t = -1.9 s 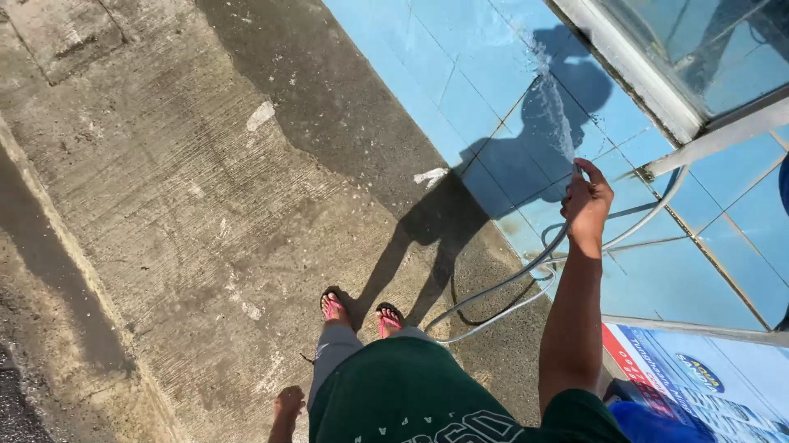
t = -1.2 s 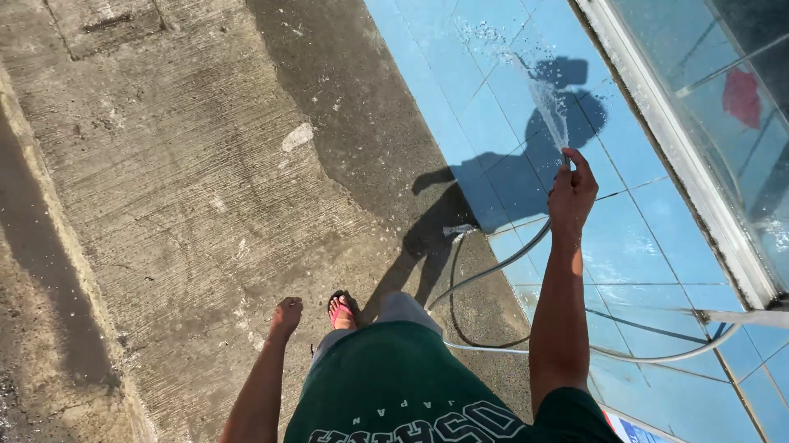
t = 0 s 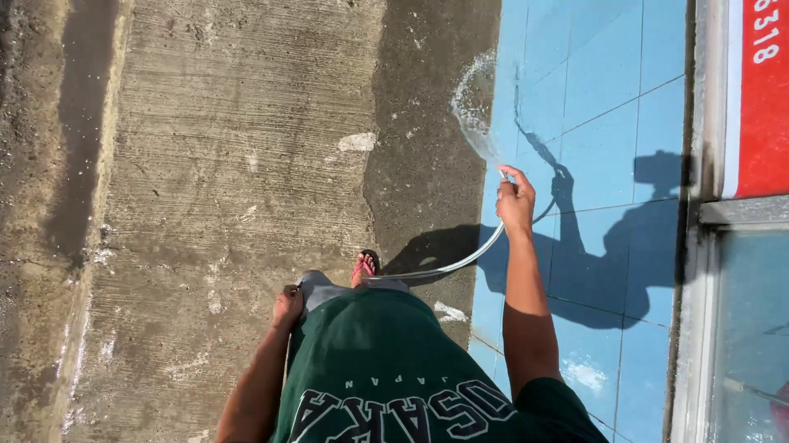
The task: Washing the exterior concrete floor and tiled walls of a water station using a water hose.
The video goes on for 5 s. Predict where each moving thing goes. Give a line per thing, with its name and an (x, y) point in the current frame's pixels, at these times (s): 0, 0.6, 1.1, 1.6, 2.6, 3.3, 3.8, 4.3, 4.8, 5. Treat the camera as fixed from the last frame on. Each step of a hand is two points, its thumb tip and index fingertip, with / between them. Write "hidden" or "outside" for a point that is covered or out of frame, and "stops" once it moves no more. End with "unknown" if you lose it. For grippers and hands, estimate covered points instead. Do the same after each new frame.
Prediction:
pale grey water hose: (462, 263) (406, 258) (386, 263) (382, 262) (396, 318) (374, 369) (367, 378) (361, 386) (351, 440) outside
left hand: (299, 286)/(297, 290) (280, 307)/(278, 304) (252, 312)/(246, 307) (273, 332)/(277, 329) (325, 422)/(327, 414) outside outside outside outside outside
right hand: (506, 180)/(498, 168) (435, 168)/(426, 155) (414, 177)/(406, 162) (401, 171)/(395, 158) (379, 239)/(365, 231) (290, 356)/(278, 357) unknown

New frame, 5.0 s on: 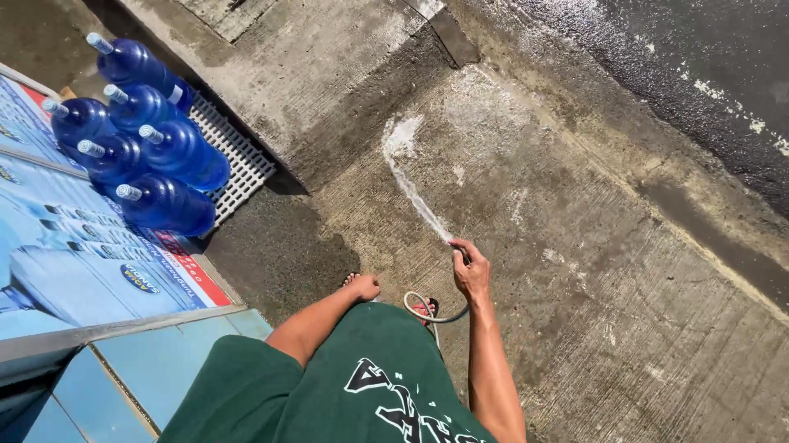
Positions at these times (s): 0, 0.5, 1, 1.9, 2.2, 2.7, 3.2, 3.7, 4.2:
pale grey water hose: (438, 320) (397, 282) (357, 271) (347, 276) (354, 275) (349, 272) (345, 282) (357, 291) (389, 295)
left hand: (383, 290)/(383, 292) (318, 292)/(317, 301) (289, 290)/(291, 299) (295, 294)/(297, 303) (298, 291)/(302, 295) (291, 298)/(295, 302) stops
right hand: (458, 254)/(452, 242) (418, 217)/(409, 207) (400, 205)/(392, 193) (389, 213)/(383, 203) (398, 214)/(393, 203) (402, 217)/(400, 205) (394, 230)/(393, 216) (419, 245)/(422, 232) (455, 258)/(462, 246)

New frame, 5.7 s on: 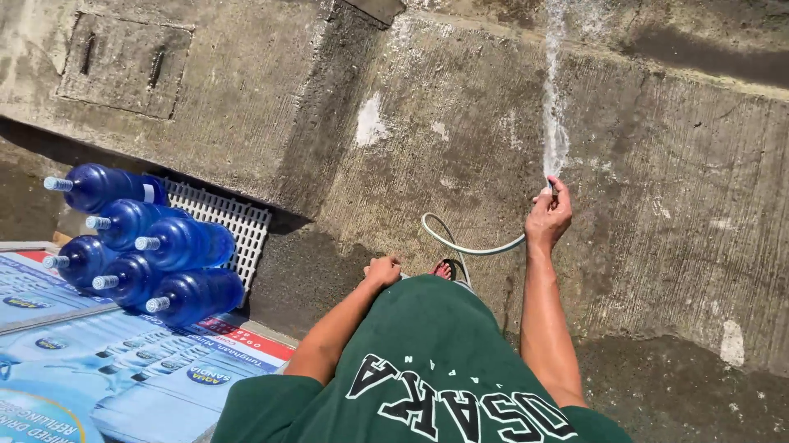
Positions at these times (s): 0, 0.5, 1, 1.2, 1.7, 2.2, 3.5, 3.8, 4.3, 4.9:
pale grey water hose: (475, 251) (453, 237) (441, 231) (443, 236) (462, 254) (446, 226) (454, 234) (461, 236) (461, 231) (485, 236)
left hand: (398, 265)/(400, 265) (353, 263)/(354, 268) (325, 283)/(327, 279) (313, 300)/(315, 297) (340, 277)/(342, 275) (364, 266)/(367, 265) (356, 262)/(357, 262) (350, 265)/(352, 265) (348, 273)/(351, 274) (343, 278)/(346, 279)
right hand: (549, 190)/(550, 175) (503, 160)/(501, 147) (502, 161)/(501, 146) (510, 174)/(510, 159) (571, 211)/(576, 196) (532, 156)/(531, 141) (556, 181)/(559, 166) (568, 184)/(571, 171) (561, 176)/(564, 163) (606, 196)/(613, 184)

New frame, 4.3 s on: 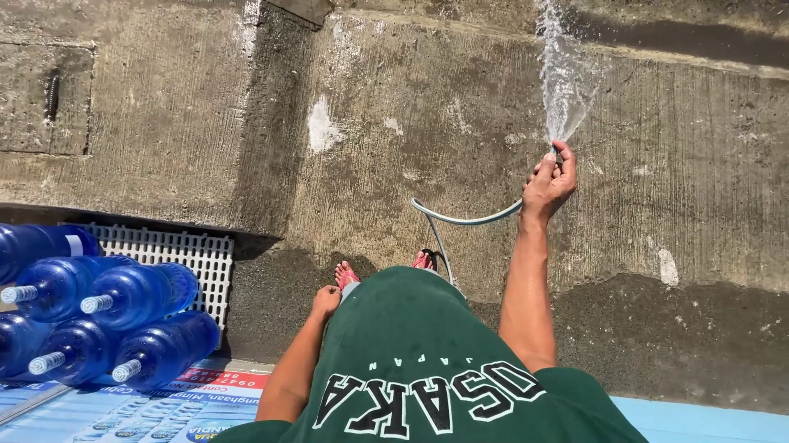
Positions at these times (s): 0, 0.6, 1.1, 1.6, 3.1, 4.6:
pale grey water hose: (469, 221) (489, 221) (506, 228) (511, 251) (683, 265) outside
left hand: (343, 285)/(345, 285) (339, 292)/(341, 292) (345, 291)/(345, 291) (365, 275)/(363, 279) (522, 164)/(515, 166) (692, 173)/(689, 173)
right hand: (557, 154)/(558, 142) (598, 167)/(602, 155) (625, 186)/(629, 174) (631, 239)/(641, 231) outside outside

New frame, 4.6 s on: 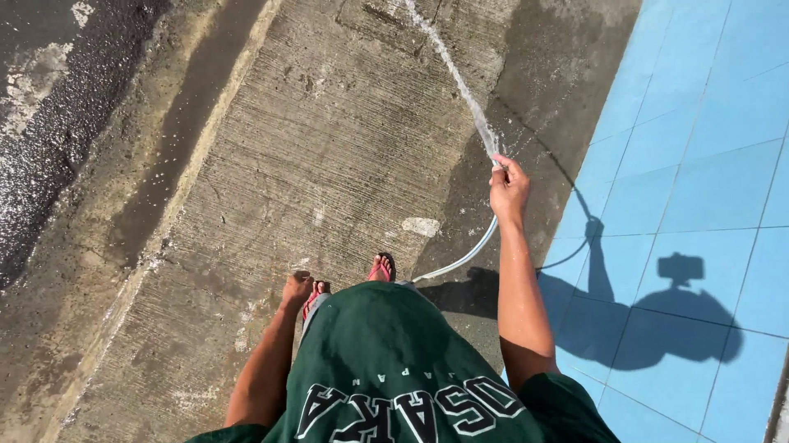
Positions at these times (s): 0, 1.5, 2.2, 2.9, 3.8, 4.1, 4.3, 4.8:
pale grey water hose: (462, 261) (473, 253) (482, 260) (476, 258) (474, 255) (475, 252) (480, 248) (489, 237)
left hand: (314, 281)/(314, 274) (327, 295)/(321, 294) (331, 286)/(322, 284) stops
right hand: (496, 174)/(491, 162) (505, 162)/(499, 150) (516, 173)/(511, 162) (507, 172)/(502, 161) (502, 166)/(497, 154) (510, 162)/(505, 150) (526, 157)/(522, 144) (548, 140)/(546, 127)

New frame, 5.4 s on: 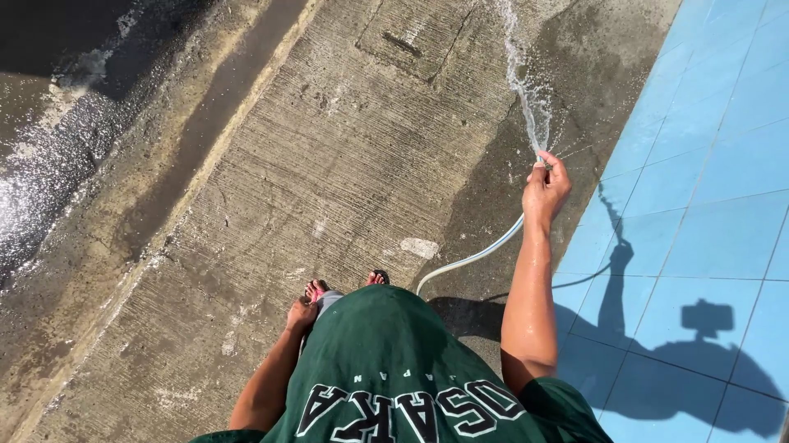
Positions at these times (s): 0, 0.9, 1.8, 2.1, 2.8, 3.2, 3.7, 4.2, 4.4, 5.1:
pale grey water hose: (476, 256) (474, 256) (474, 253) (475, 250) (479, 233) (479, 229) (476, 229) (471, 230) (468, 231) (460, 233)
right hand: (541, 164)/(539, 151) (541, 163)/(538, 150) (540, 161)/(544, 144) (541, 159)/(553, 142) (560, 143)/(569, 129) (563, 137)/(571, 123) (554, 136)/(561, 121) (548, 138)/(555, 123) (543, 138)/(549, 124) (530, 139)/(536, 124)

